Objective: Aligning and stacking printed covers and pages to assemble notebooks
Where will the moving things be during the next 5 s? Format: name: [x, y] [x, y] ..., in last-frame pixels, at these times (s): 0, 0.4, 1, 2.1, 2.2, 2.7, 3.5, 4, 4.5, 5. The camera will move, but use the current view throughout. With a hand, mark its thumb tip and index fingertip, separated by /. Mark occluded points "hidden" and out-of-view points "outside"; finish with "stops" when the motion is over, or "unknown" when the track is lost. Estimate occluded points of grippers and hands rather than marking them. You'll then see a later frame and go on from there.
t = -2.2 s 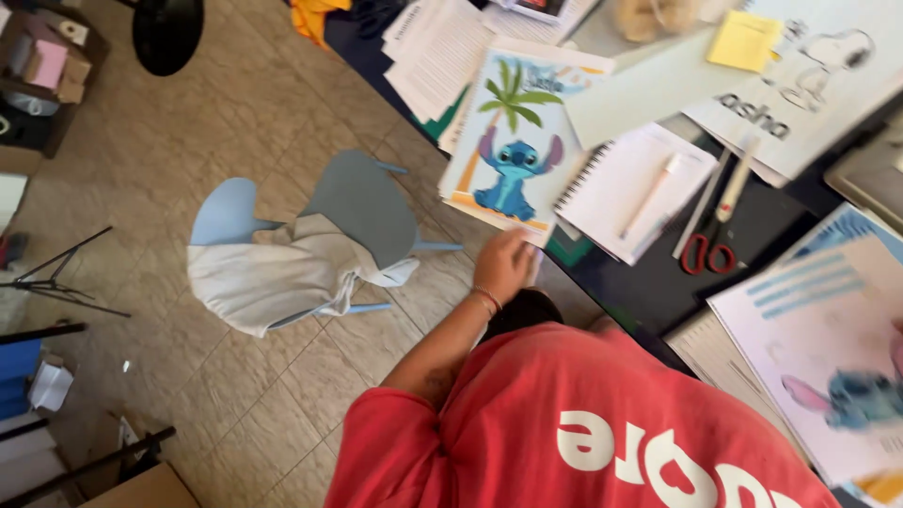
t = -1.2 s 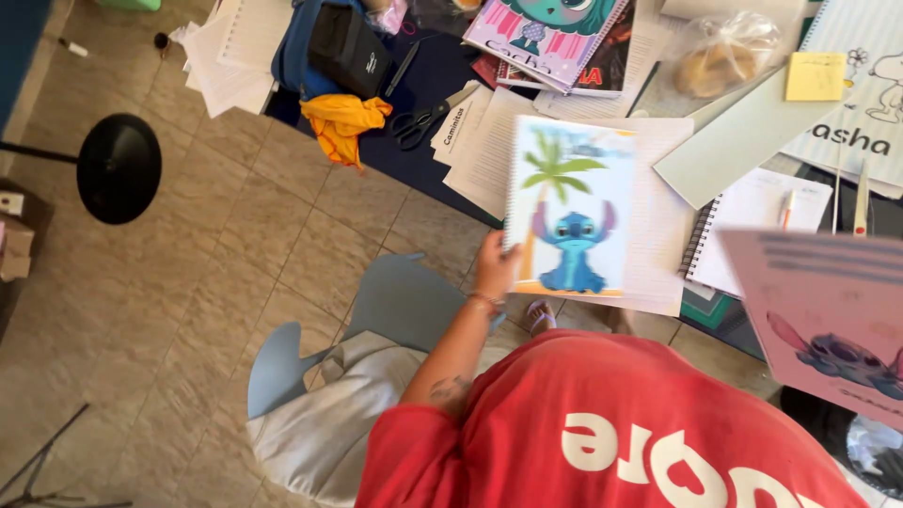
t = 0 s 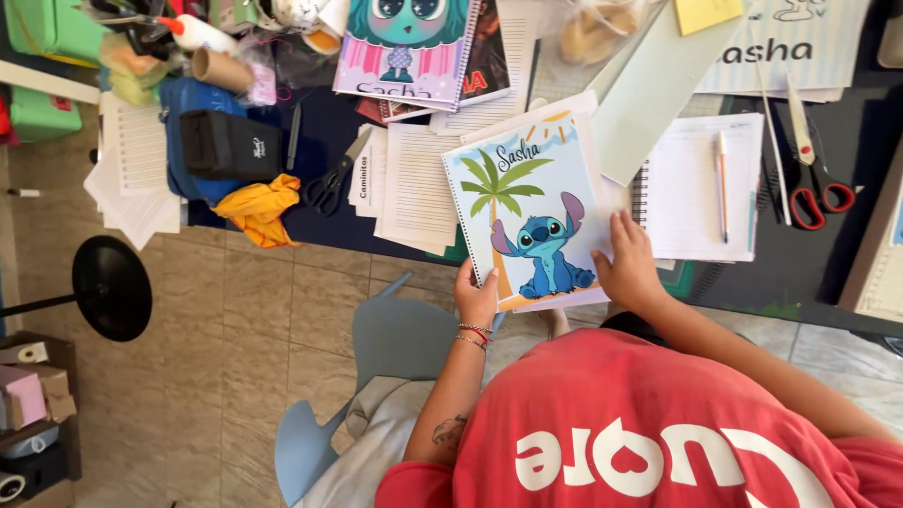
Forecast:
page stack with Stitch palm-tree cover: [526, 214] [532, 208] [524, 229] [519, 236] [508, 245] [552, 254] outside outside outside outside
left hand: [499, 268]/[477, 254] [510, 258]/[485, 251] [500, 267]/[497, 266] [501, 274]/[496, 273] [495, 287]/[489, 286] [512, 323]/[513, 300] outside outside outside outside
right hand: [595, 252]/[615, 215] [582, 242]/[608, 204] [593, 253]/[612, 218] [588, 213]/[610, 193] [573, 219]/[599, 196] [647, 283]/[646, 238] outside outside outside outside

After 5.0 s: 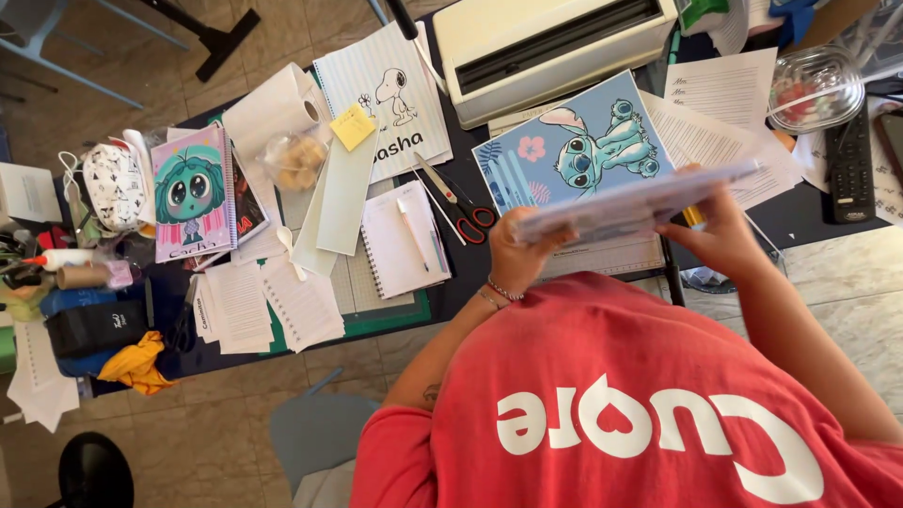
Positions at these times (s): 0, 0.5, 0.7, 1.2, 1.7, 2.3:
page stack with Stitch palm-tree cover: [632, 202] [630, 238] [632, 228] [638, 247] [646, 255] [629, 278]
left hand: [570, 238]/[546, 218] [559, 255]/[538, 242] [554, 258]/[532, 224] [563, 263]/[542, 233] [555, 262]/[544, 250] [549, 273]/[552, 262]
right hand: [660, 227]/[673, 176] [647, 246]/[652, 228] [649, 255]/[657, 226] [644, 260]/[657, 241] [650, 259]/[664, 250] [649, 144]/[640, 121]

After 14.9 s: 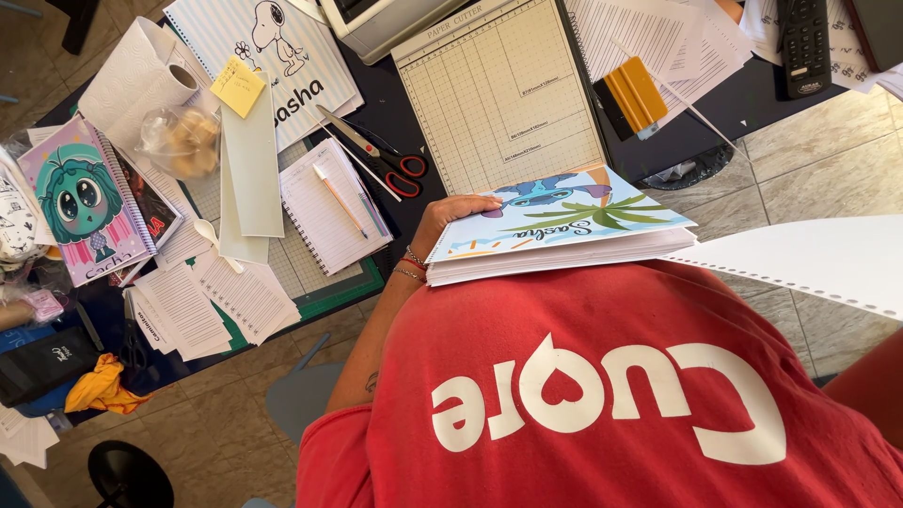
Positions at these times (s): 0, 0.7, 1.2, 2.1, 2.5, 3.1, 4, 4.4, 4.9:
page stack with Stitch palm-tree cover: [557, 223] [558, 224] [564, 223] [598, 193] [582, 204] [580, 121] [493, 102] [513, 101] [511, 114]
left hand: [496, 232]/[497, 207] [494, 232]/[495, 207] [492, 232]/[496, 208] [495, 211]/[503, 195] [501, 215]/[506, 196] [487, 182]/[485, 166] [457, 146]/[452, 134] [402, 171]/[385, 158] [439, 170]/[435, 155]

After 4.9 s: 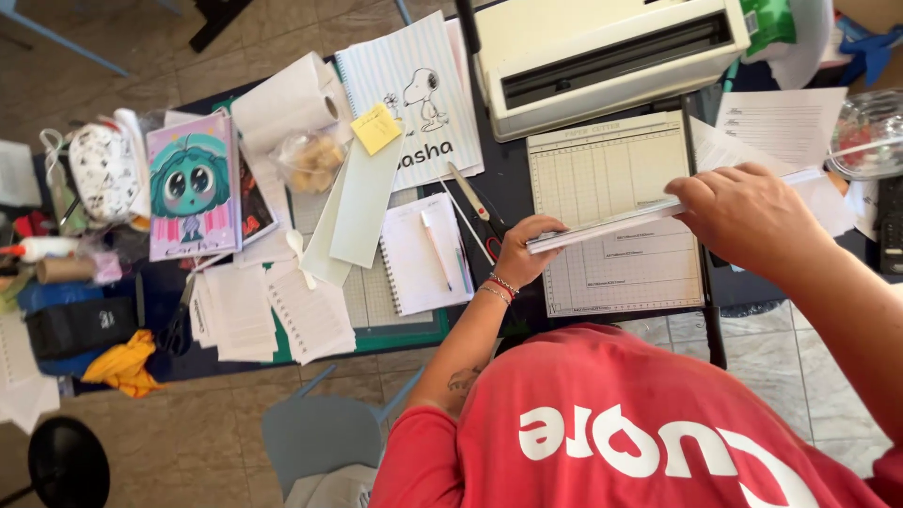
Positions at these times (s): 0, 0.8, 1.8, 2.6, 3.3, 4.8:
page stack with Stitch palm-tree cover: [656, 214] [658, 216] [645, 192] [602, 208] stops
left hand: [563, 244]/[566, 230] [580, 238]/[580, 224] [557, 233]/[552, 223] [538, 234]/[505, 208] stops
right hand: [681, 217]/[677, 190] [711, 201]/[748, 165] [737, 195]/[742, 188] [690, 197]/[706, 173] [690, 198]/[704, 171] [680, 193]/[690, 164]

